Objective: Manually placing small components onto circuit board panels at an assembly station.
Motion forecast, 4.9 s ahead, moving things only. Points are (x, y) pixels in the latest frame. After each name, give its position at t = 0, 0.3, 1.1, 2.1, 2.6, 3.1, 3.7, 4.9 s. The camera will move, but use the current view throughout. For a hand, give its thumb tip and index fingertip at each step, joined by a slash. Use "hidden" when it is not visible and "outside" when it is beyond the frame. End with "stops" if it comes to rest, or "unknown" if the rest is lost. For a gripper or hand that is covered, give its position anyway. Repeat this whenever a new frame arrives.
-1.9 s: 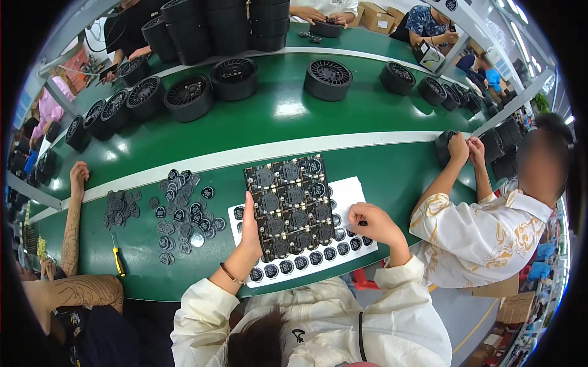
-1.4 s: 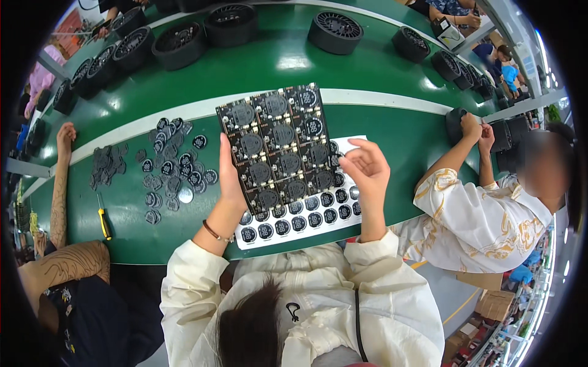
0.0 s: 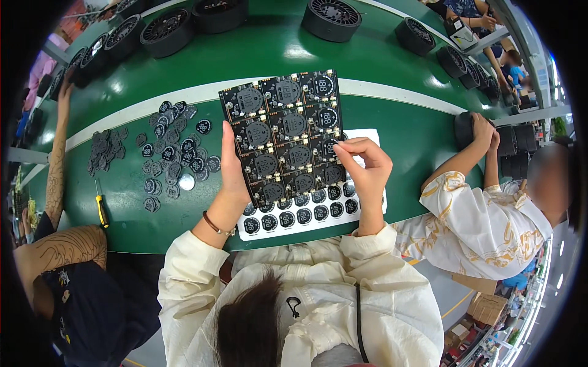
black circuit board panel: (286, 140) (291, 143) (290, 138) (294, 142) (296, 144) (302, 142) (303, 138) hidden
round black display sticker: (331, 148) (332, 151) (330, 147) (334, 152) (334, 154) (340, 153) (343, 146) hidden
left hand: (223, 119)/(275, 109) (231, 122)/(281, 114) (233, 120)/(282, 115) (238, 127)/(284, 121) (241, 121)/(296, 118) (250, 122)/(292, 118) (248, 117)/(287, 113) unknown
right hand: (337, 150)/(342, 146) (346, 149)/(353, 140) (479, 147)/(484, 129) unknown

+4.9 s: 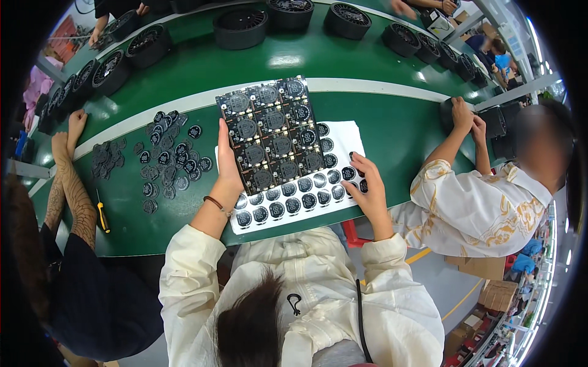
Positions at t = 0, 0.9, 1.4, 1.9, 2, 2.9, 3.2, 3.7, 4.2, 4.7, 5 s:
round black display sticker: hidden (361, 173) (319, 159) stops
round black display sticker: hidden hidden hidden hidden hidden hidden (331, 133) (331, 133) (331, 133) (331, 133) (348, 130)
right hand: (346, 183)/(352, 164) (363, 176)/(369, 170) (325, 160)/(328, 155) (324, 161)/(328, 155) (324, 160)/(327, 155) (341, 142)/(351, 128) (337, 139)/(343, 126) (337, 138)/(342, 126) (336, 140)/(341, 128) (345, 135)/(348, 134) (346, 131)/(349, 129)

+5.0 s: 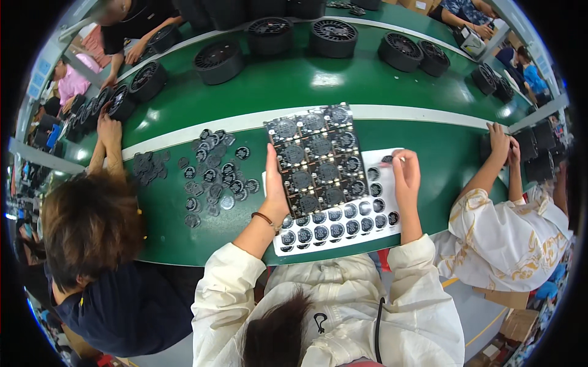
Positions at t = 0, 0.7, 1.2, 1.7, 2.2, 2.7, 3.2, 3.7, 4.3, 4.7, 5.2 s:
round black display sticker: (388, 160) (328, 126) (324, 130) (323, 129) (323, 129) (309, 124) (312, 126) (313, 127) (319, 128) stops
round black display sticker: (372, 173) (372, 173) (372, 173) (372, 173) (372, 173) (372, 173) (372, 173) (362, 170) (320, 150) stops
left hand: (268, 145)/(300, 141) (273, 149)/(309, 147) stops
right hand: (385, 160)/(388, 158) (332, 128)/(336, 120) (333, 129)/(336, 126) (332, 129)/(335, 126) (334, 126)/(340, 127) (374, 178)/(377, 163) (370, 186)/(377, 170) (370, 177)/(372, 169) (332, 152)/(335, 147) stops

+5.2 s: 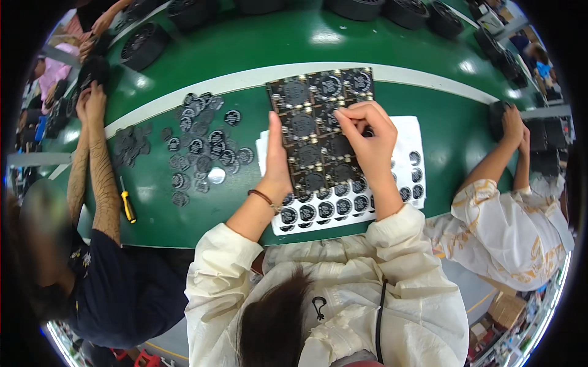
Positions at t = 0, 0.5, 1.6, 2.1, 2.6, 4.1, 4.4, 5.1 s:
round black display sticker: (329, 87) (332, 89) (326, 85) (325, 85) (326, 86) (327, 86) (324, 85) (317, 83)
round black display sticker: hidden hidden (388, 163) (389, 180) (349, 154) (337, 146) (337, 146) (333, 142)
right hand: (340, 119)/(345, 116) (386, 131)/(394, 120) (390, 172)/(397, 158) (393, 177)/(397, 173) (355, 154)/(360, 147) (345, 147)/(348, 141) (344, 146)/(347, 142) (393, 177)/(400, 160)

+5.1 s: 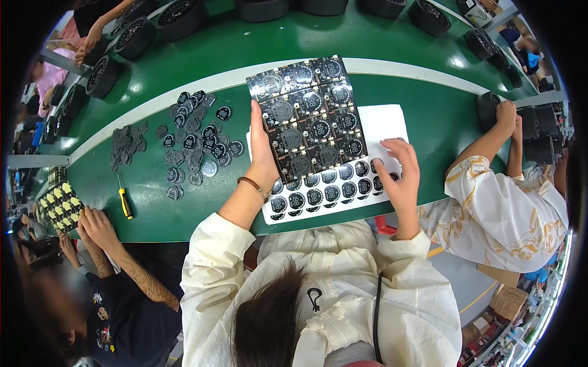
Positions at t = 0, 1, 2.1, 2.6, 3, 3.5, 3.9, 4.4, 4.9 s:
round black display sticker: hidden hidden (350, 155) (331, 159) (330, 158) (328, 158) (328, 158) stops
right hand: (381, 161)/(387, 144) (376, 175)/(384, 158) (354, 160)/(359, 149) (338, 162)/(341, 156) (337, 160)/(341, 155) (335, 160)/(340, 154) (335, 160)/(339, 156) (379, 169)/(382, 161) (379, 195)/(385, 173)

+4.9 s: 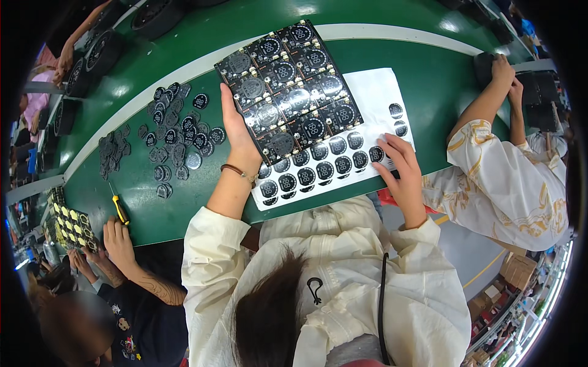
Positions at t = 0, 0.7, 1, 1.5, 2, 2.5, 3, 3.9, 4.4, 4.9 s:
black circuit board panel: (288, 90) (286, 93) (288, 91) (290, 90) (287, 90) (293, 94) (293, 93) (296, 96) stops
round black display sticker: (331, 86) (321, 91) (325, 87) (334, 89) (330, 88) (334, 94) (336, 94) (337, 99) stops
round black display sticker: (269, 47) (264, 51) (267, 49) (277, 47) (272, 48) (281, 49) (283, 48) (286, 51) stops
round black display sticker: (284, 72) (278, 76) (279, 73) (290, 73) (287, 72) (294, 76) (295, 76) (297, 78) stops
round black display sticker: (298, 99) (291, 104) (294, 101) (303, 101) (300, 101) (305, 105) (307, 105) (309, 109) stops
round black display sticker: (312, 128) (303, 131) (307, 129) (315, 131) (314, 130) (317, 133) (319, 133) (333, 132) (321, 137) hidden
left hand: (225, 84)/(259, 72) (224, 87)/(250, 75) (223, 85)/(249, 73) (227, 82)/(262, 69) (222, 84)/(261, 71) (226, 83)/(271, 72) (243, 83)/(277, 77) (259, 87)/(282, 81) stops
right hand: (378, 166)/(382, 142) (374, 166)/(379, 146) (374, 159)/(378, 141) (330, 141)/(331, 122) (320, 138)/(324, 119) (320, 140)/(327, 126) (325, 135)/(331, 129) (342, 135)/(348, 124) (328, 136)/(330, 130) unknown

